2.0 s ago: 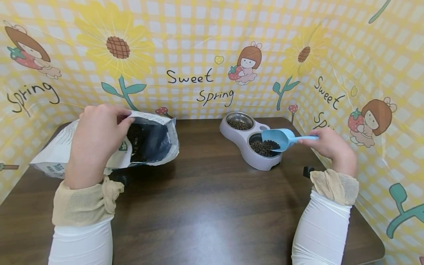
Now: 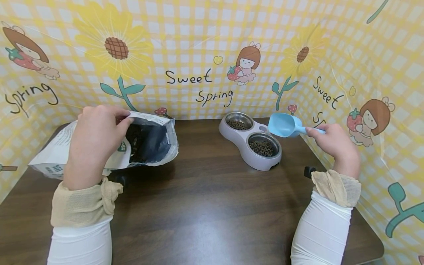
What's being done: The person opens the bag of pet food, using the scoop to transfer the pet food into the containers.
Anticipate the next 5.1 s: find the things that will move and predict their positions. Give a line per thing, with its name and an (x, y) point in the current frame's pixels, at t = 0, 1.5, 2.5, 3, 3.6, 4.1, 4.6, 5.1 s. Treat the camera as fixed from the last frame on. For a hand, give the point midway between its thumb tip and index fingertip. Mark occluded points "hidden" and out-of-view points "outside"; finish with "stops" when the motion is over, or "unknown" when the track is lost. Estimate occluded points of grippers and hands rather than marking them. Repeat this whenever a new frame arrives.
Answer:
light blue plastic scoop: (290, 127) (215, 134) stops
right hand: (301, 134) (221, 143) (219, 159) (221, 150) (222, 134) (188, 117) (167, 141) (165, 144)

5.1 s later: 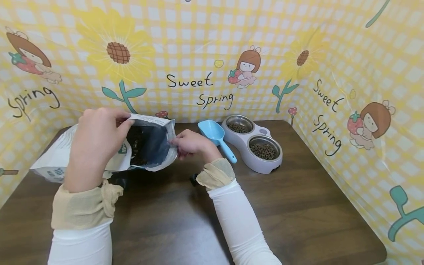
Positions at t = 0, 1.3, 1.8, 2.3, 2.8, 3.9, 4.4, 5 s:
teal and white pet food bag: (111, 149) (117, 141) (128, 133) (130, 131) (134, 132) (135, 122) (138, 121) (139, 123)
left hand: (127, 119) (107, 116) (102, 106) (102, 103) (107, 105) (82, 80) (83, 81) (106, 81)
right hand: (166, 147) (157, 112) (165, 101) (181, 86) (173, 87) (180, 84) (180, 83) (173, 87)

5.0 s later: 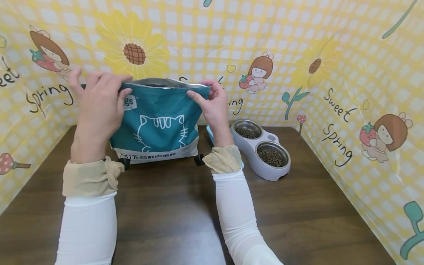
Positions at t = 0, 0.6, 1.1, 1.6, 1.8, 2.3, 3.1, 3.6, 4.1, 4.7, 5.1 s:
left hand: (124, 81) (134, 85) (141, 89) (152, 91) (154, 91) (150, 91) (148, 92) (138, 91) (123, 85) (100, 84) (94, 82)
right hand: (187, 89) (185, 89) (177, 88) (162, 94) (161, 94) (158, 95) (159, 95) (168, 92) (177, 91) (191, 89) (191, 90)

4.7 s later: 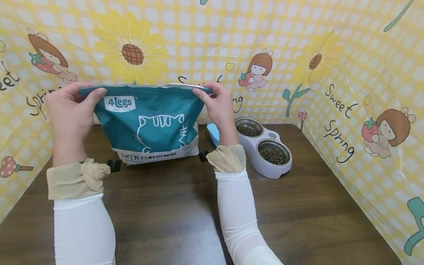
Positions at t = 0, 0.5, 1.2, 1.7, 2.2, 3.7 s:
teal and white pet food bag: (152, 124) (151, 124) (151, 123) (152, 123) (151, 121) (147, 111)
left hand: (98, 86) (92, 83) (88, 81) (121, 84) (119, 80) (94, 83)
right hand: (190, 89) (190, 89) (190, 90) (177, 89) (174, 85) (182, 98)

